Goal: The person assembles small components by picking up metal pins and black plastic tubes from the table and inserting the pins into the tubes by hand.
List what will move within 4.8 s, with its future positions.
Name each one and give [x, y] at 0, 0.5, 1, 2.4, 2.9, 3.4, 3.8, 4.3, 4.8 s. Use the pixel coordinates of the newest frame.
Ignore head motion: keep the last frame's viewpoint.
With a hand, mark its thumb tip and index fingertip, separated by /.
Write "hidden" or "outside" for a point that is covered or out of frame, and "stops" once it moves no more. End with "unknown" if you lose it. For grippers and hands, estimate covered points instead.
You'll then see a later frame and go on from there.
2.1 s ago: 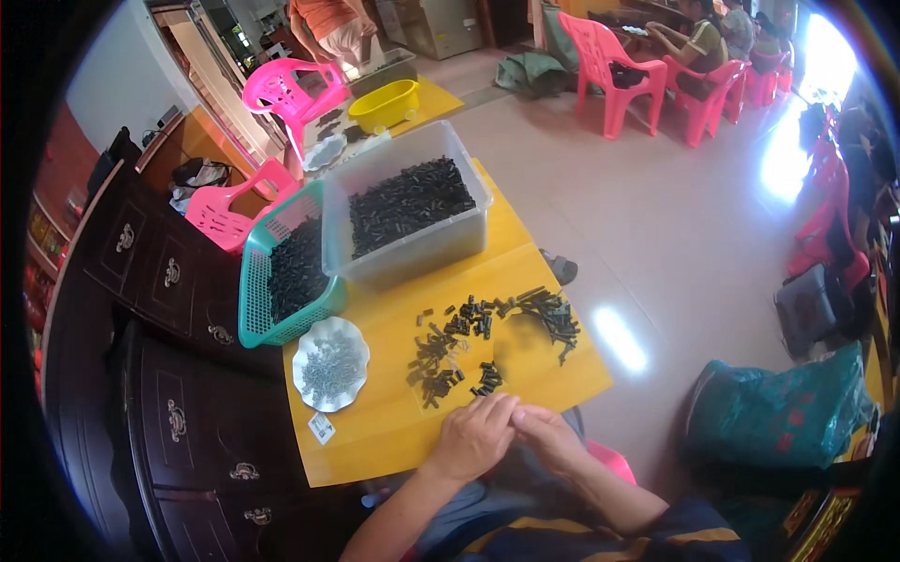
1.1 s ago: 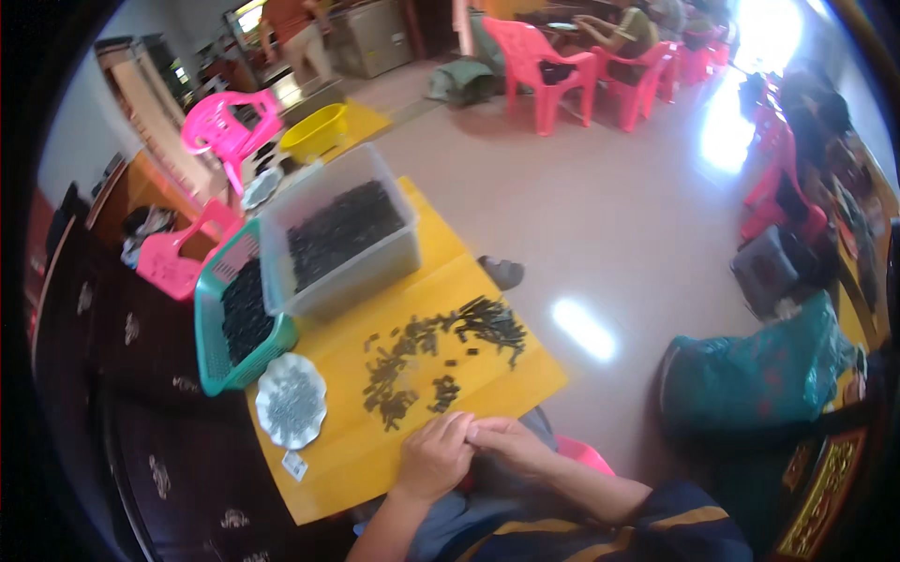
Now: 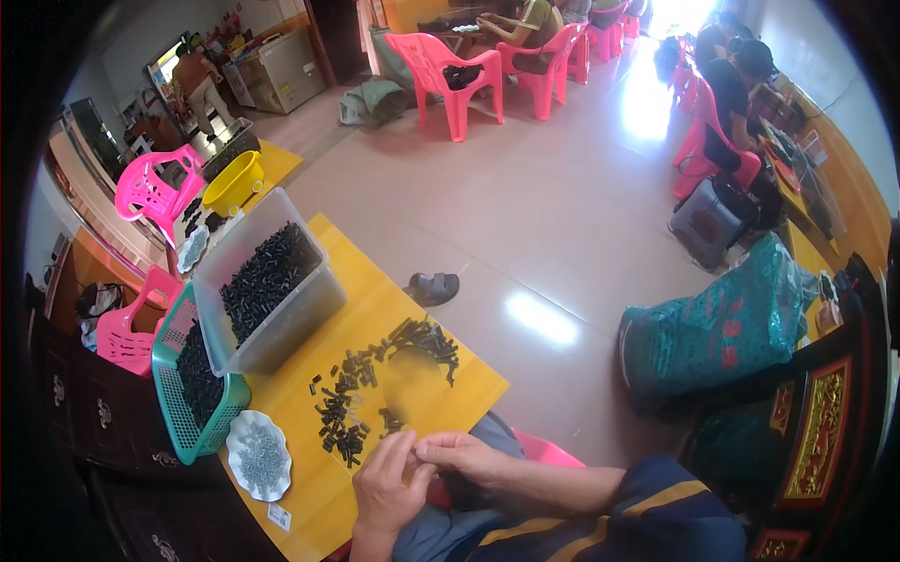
short black plastic tube: hidden hidden hidden hidden hidden [403, 467] [393, 456] [398, 455] [390, 494]
left hand: [429, 462]/[412, 435] [410, 461]/[409, 454] [412, 468]/[409, 462] [427, 478]/[414, 457] [426, 473]/[413, 452] [410, 470]/[399, 455] [400, 458]/[383, 443] [402, 459]/[388, 444] [375, 482]/[370, 468]
right hand: [420, 445]/[411, 460] [419, 451]/[414, 471] [419, 456]/[426, 477] [416, 456]/[409, 473] [415, 459]/[404, 470] [421, 451]/[411, 469] [426, 446]/[416, 465] stops

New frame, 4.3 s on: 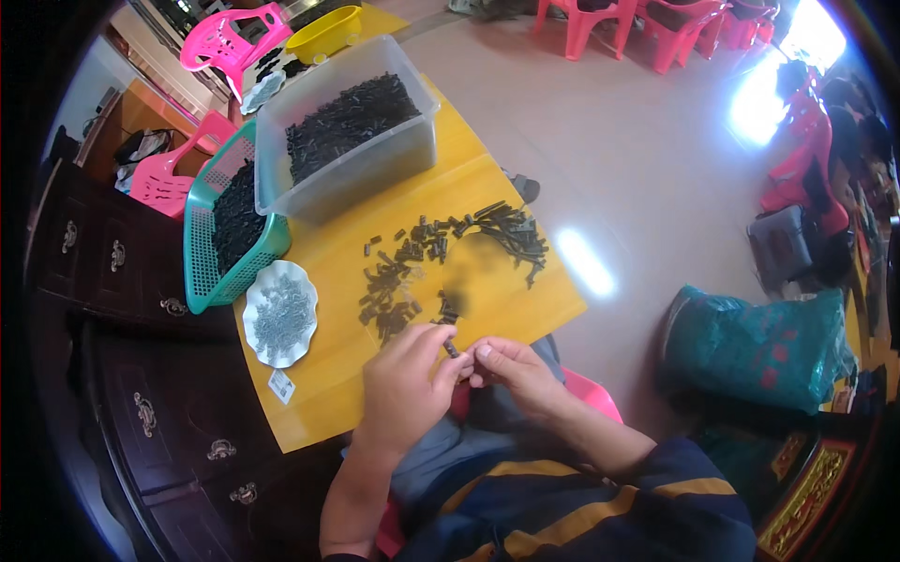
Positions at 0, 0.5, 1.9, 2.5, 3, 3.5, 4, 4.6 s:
short black plastic tube: [450, 348] [417, 390] stops
left hand: [455, 355]/[448, 333] [408, 373]/[408, 355] [378, 378]/[369, 360] [381, 381]/[372, 361] [377, 379]/[369, 359] [379, 380]/[371, 359] [382, 384]/[380, 370] [377, 388]/[377, 375]
right hand: [481, 346]/[462, 363] [486, 347]/[469, 365] [484, 359]/[469, 352] [319, 487]/[300, 447] [306, 492]/[286, 480] [345, 559]/[347, 560] outside outside

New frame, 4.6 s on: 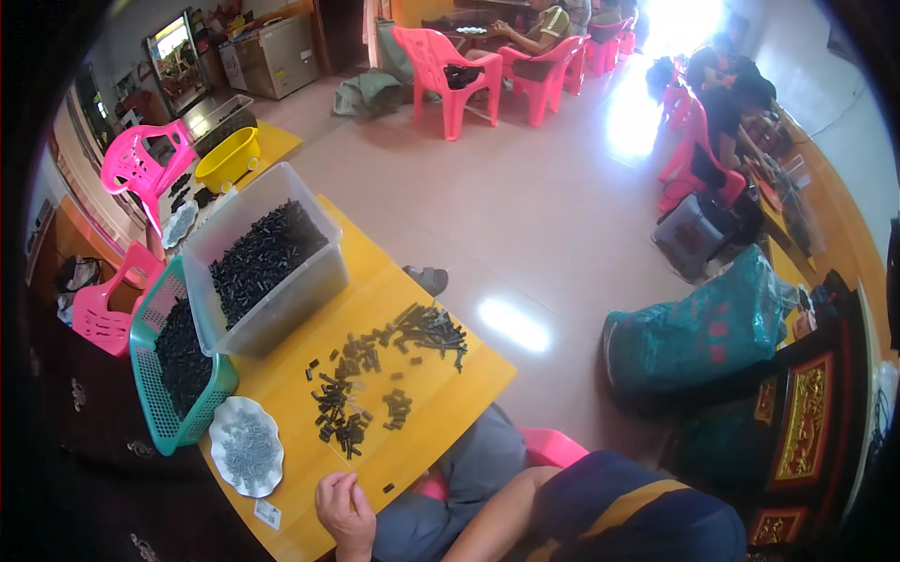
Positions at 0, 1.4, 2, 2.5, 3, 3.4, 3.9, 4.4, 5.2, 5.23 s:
short black plastic tube: [388, 488] [388, 488] [418, 474] [426, 476] [419, 474] [426, 474] hidden hidden hidden hidden
left hand: [358, 491]/[354, 479] [400, 488]/[388, 474] [419, 480]/[410, 472] outside/[314, 561] outside outside outside unknown
right hand: outside [415, 440]/[417, 434] [427, 472]/[424, 466] [435, 473]/[431, 465] [425, 468]/[432, 458] [432, 470]/[435, 460] [436, 471]/[435, 470] [403, 483]/[403, 483] [422, 466]/[421, 465] [422, 467]/[421, 467]

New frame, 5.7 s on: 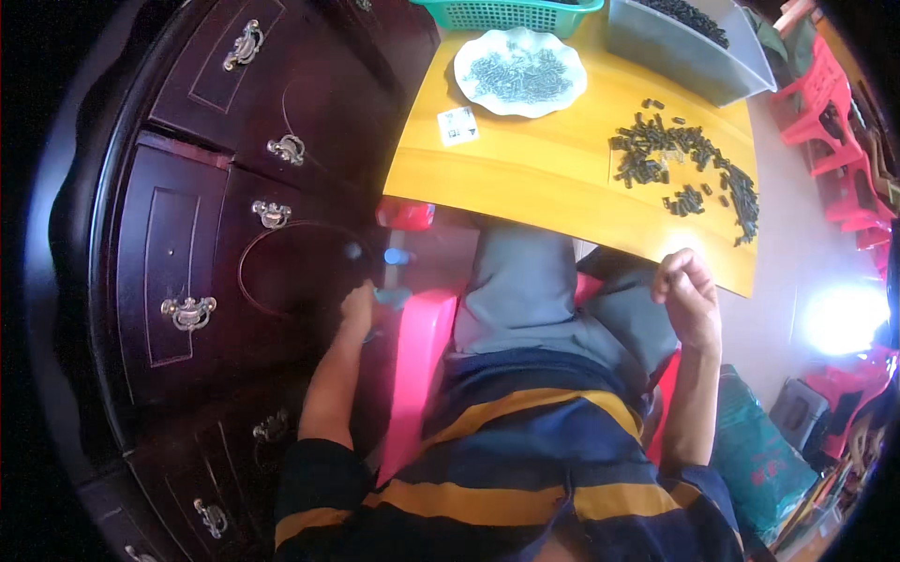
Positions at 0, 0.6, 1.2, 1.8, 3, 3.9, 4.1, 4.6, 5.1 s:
short black plastic tube: hidden hidden [678, 266] [667, 248] [659, 236] [655, 235] [656, 234] [645, 223] [671, 225]
left hand: [370, 294]/[369, 291] [393, 306]/[373, 290] [382, 307]/[364, 291] [357, 281]/[353, 279] [669, 165]/[666, 160] [666, 161]/[663, 157] [673, 158]/[669, 156] [671, 156]/[668, 154] [671, 200]/[677, 199]
right hand: [680, 274]/[668, 270] [709, 262]/[698, 265] [695, 261]/[675, 258] [678, 248]/[665, 242] [670, 236]/[653, 232] [669, 233]/[650, 228] [669, 233]/[650, 228] [657, 223]/[640, 219] [680, 235]/[668, 221]

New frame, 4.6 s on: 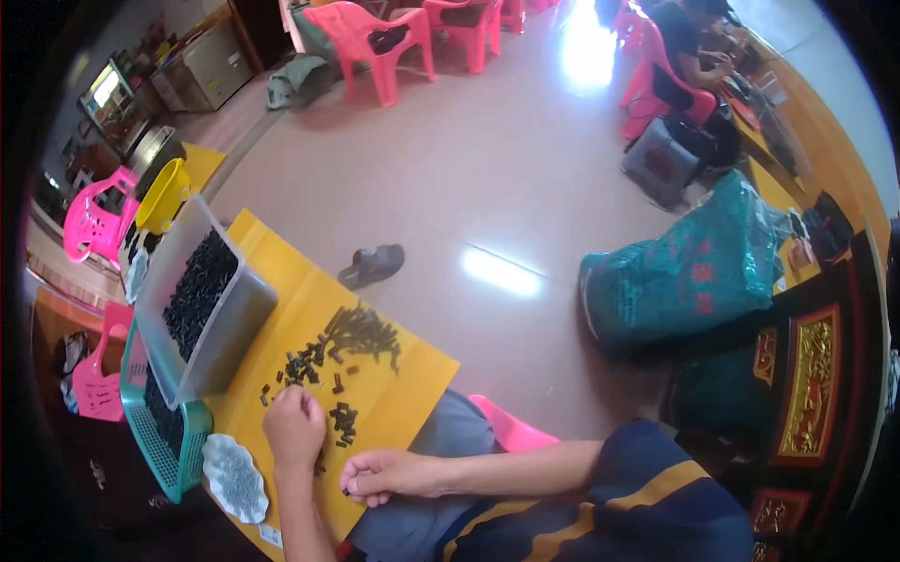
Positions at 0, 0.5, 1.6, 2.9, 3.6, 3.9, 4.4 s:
short black plastic tube: [346, 492] [350, 473] [367, 520] [356, 485] [350, 478] stops
thin black plastic insert: hidden hidden hidden [350, 491] [341, 481] [344, 481] [343, 472]
left hand: [308, 401]/[305, 404] [326, 476]/[326, 472] [345, 461]/[336, 448] [342, 495]/[341, 488] [336, 489]/[338, 481] [338, 486]/[336, 481] [348, 489]/[327, 466]
right hand: [346, 484]/[344, 489] [358, 472]/[349, 468] [367, 511]/[360, 516] [358, 479]/[354, 479] stops

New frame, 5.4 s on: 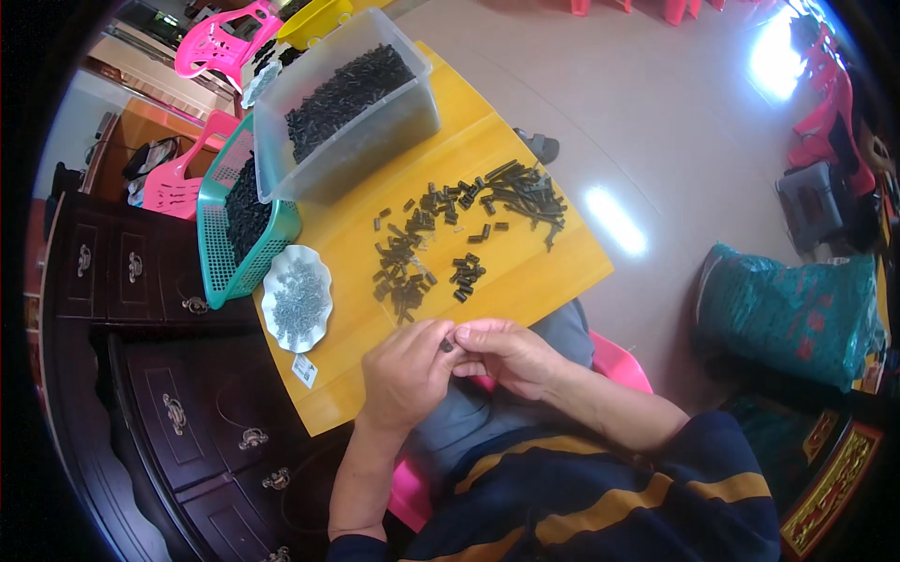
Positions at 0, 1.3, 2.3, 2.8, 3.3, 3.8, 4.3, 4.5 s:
left hand: [455, 344]/[449, 326] [443, 351]/[441, 332] [354, 310]/[350, 297] [420, 282]/[417, 272] [428, 275]/[425, 274] [424, 289]/[420, 286] [443, 352]/[440, 347] [441, 360]/[438, 355]
right hand: [463, 327]/[445, 337] [446, 335]/[434, 347] [453, 352]/[447, 360] [451, 354]/[445, 361] [451, 354]/[444, 360] [456, 337]/[448, 345] [457, 342]/[452, 353] [455, 351]/[450, 361]

